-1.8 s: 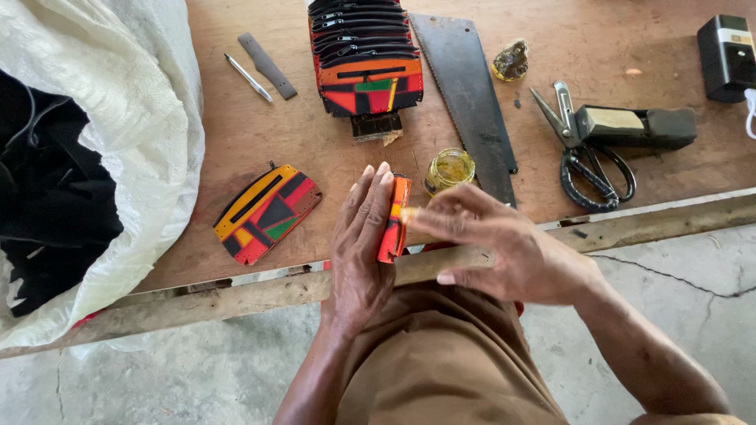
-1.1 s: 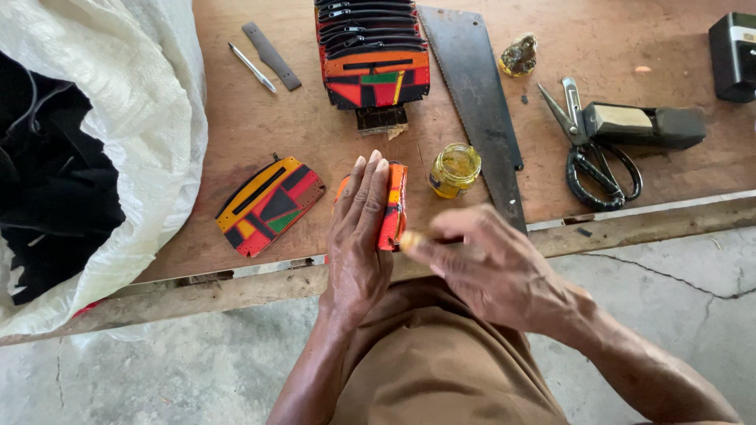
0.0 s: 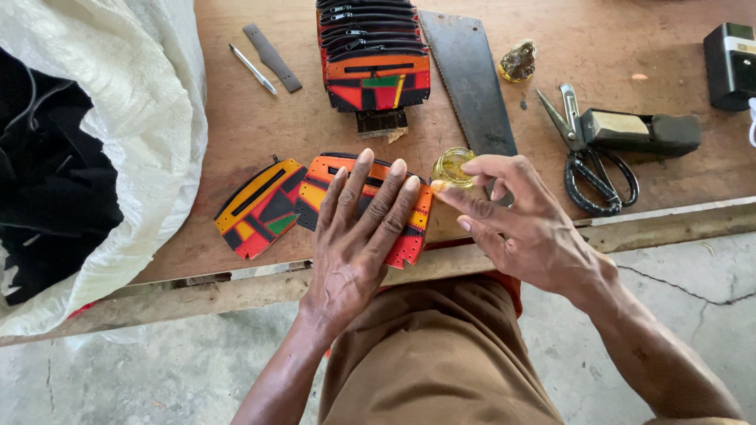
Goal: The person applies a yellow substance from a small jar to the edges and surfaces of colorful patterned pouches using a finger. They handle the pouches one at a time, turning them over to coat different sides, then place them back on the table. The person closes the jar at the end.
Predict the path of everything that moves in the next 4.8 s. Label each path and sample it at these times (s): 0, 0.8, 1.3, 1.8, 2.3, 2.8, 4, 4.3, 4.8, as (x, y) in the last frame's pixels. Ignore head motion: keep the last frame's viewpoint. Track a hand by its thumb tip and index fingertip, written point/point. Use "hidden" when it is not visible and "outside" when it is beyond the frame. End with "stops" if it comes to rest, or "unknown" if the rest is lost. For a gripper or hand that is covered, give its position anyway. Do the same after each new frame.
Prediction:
orange and red patchwork zip pouch: (365, 209) (359, 207) (351, 203) (376, 211) (369, 256) (367, 269) (358, 256) (359, 256) (354, 251)
left hand: (393, 226)/(412, 179) (374, 228)/(405, 174) (369, 225)/(390, 163) (380, 219)/(369, 202) (399, 242)/(397, 229) (411, 259)/(409, 247) (388, 232)/(389, 226) (386, 233)/(389, 224) (383, 227)/(379, 224)
right hand: (464, 228)/(440, 198) (457, 245)/(425, 223) (450, 269)/(414, 254) (484, 203)/(466, 167) (485, 191)/(505, 138) (465, 288)/(437, 228) (450, 290)/(423, 269) (466, 265)/(425, 244) (460, 277)/(426, 259)

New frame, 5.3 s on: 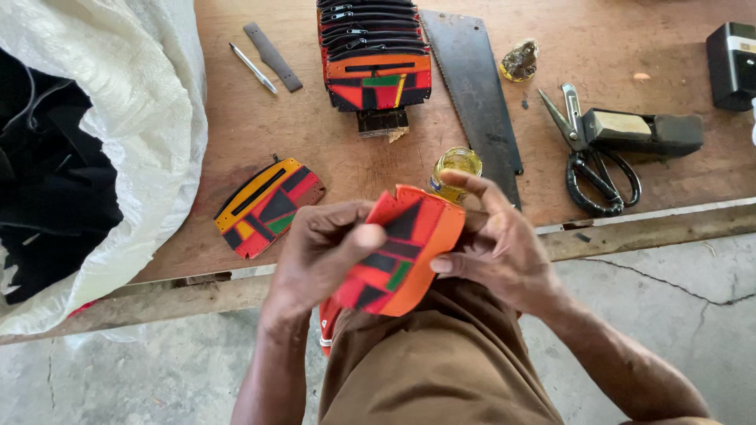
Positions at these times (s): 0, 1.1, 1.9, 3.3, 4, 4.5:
orange and red patchwork zip pouch: (398, 251) (398, 239) (400, 241) (371, 252) (383, 255) (391, 258)
left hand: (384, 228)/(397, 212) (386, 227)/(398, 200) (396, 238)/(400, 216) (364, 242)/(319, 188) (381, 264)/(389, 227) (388, 266)/(399, 229)
right hand: (433, 262)/(450, 170) (443, 266)/(443, 188) (435, 246)/(446, 208) (487, 202)/(448, 174) (507, 196)/(505, 156) (474, 284)/(447, 197)

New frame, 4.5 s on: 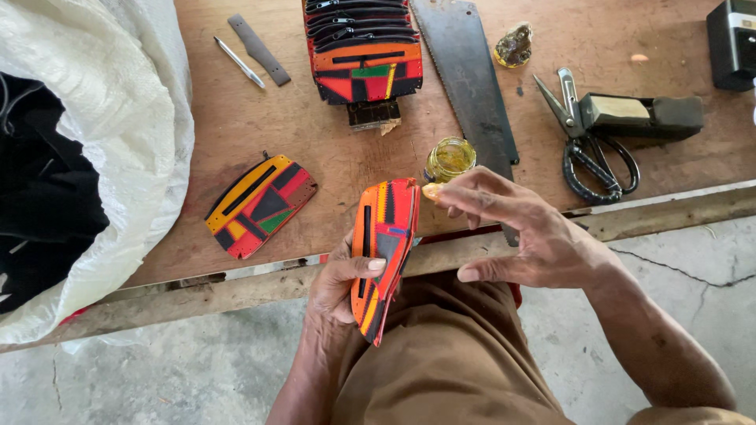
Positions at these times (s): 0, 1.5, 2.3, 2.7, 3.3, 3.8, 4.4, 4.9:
orange and red patchwork zip pouch: (385, 255) (366, 246) (384, 248) (380, 243) (381, 243) (376, 236) (373, 236) (367, 230)
left hand: (382, 263)/(392, 225) (366, 247)/(369, 221) (377, 256)/(384, 216) (374, 252)/(382, 213) (379, 251)/(384, 210) (377, 247)/(382, 215) (376, 247)/(378, 214) (369, 238)/(372, 213)
right hand: (468, 281)/(439, 192) (488, 209)/(481, 170) (488, 194)/(467, 156) (562, 159)/(613, 85) (457, 284)/(425, 184) (437, 261)/(409, 226) (424, 270)/(394, 243) (421, 317)/(383, 277)

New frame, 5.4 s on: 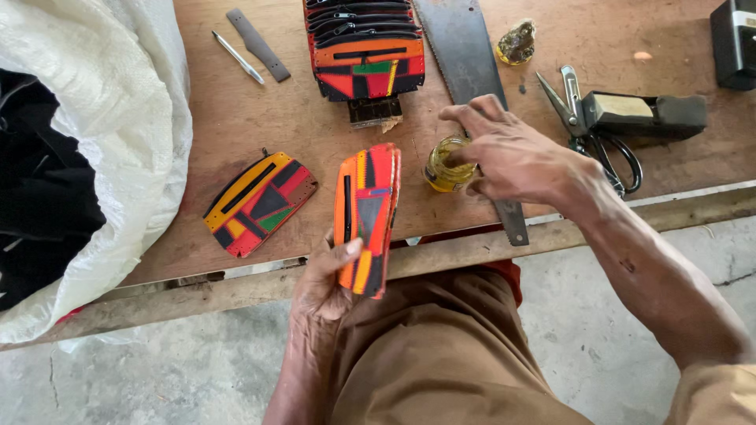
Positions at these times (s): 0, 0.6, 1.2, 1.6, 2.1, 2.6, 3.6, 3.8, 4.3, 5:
orange and red patchwork zip pouch: (367, 218) (374, 216) (372, 210) (372, 206) (359, 198) (358, 195) (382, 222) (379, 229) (371, 227) (371, 224)
left hand: (359, 243)/(371, 215) (376, 254)/(381, 225) (376, 245)/(378, 218) (377, 242)/(383, 218) (369, 226)/(375, 214) (365, 225)/(367, 201) (380, 258)/(385, 218) (378, 264)/(378, 219) (372, 262)/(371, 220) (375, 257)/(369, 217)
right hand: (481, 198)/(449, 168) (484, 202)/(464, 162) (468, 295)/(445, 196) (437, 301)/(402, 204) (420, 276)/(392, 244) (426, 262)/(395, 246) (462, 198)/(427, 159) (460, 205)/(427, 165) (456, 224)/(431, 190) (450, 256)/(420, 203)

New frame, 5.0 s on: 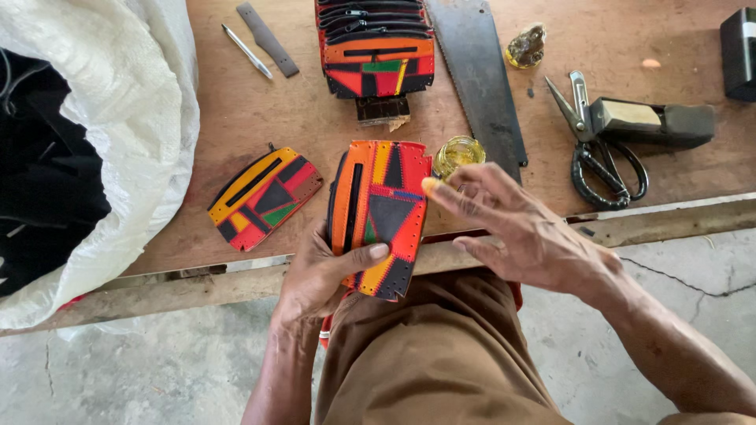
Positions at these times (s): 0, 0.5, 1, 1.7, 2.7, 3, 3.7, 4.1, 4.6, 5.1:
orange and red patchwork zip pouch: (379, 216) (371, 204) (358, 194) (342, 218) (367, 266) (364, 261) (360, 251) (364, 245) (359, 228) (355, 217)
left hand: (382, 249)/(377, 209) (381, 236)/(370, 187) (370, 222)/(354, 175) (352, 229)/(344, 206) (375, 294)/(361, 262) (373, 288)/(358, 259) (374, 277)/(356, 252) (378, 270)/(360, 245) (373, 249)/(354, 230) (368, 236)/(349, 222)
right hand: (457, 252)/(429, 196) (455, 275)/(414, 237) (451, 289)/(408, 267) (481, 195)/(472, 167) (445, 298)/(438, 186) (454, 318)/(428, 227) (447, 315)/(419, 234) (444, 294)/(424, 218) (437, 288)/(409, 252) (448, 292)/(424, 273)

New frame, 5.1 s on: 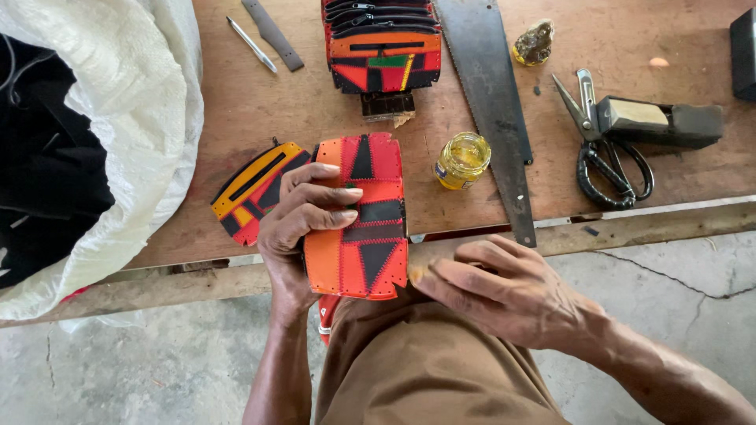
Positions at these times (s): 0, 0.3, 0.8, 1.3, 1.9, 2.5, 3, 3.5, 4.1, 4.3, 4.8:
orange and red patchwork zip pouch: (357, 216) (365, 217) (366, 216) (359, 206) (350, 202) (304, 173) (334, 184) (355, 198) (367, 201) stops
left hand: (370, 236)/(351, 221) (381, 261)/(367, 227) (383, 264)/(370, 235) (381, 253)/(363, 225) (376, 248)/(356, 220) (269, 184)/(296, 169) (338, 206)/(334, 195) (352, 212)/(359, 190) (371, 223)/(370, 194) (373, 219)/(366, 190) (376, 219)/(371, 191)
right hand: (450, 293)/(426, 273) (491, 203)/(480, 172) (485, 177)/(496, 158) (463, 323)/(421, 254) (443, 310)/(409, 244) (487, 207)/(477, 163) (477, 200)/(464, 179) (511, 188)/(513, 149) (466, 303)/(440, 210) (486, 297)/(444, 221) (444, 249)/(432, 200)

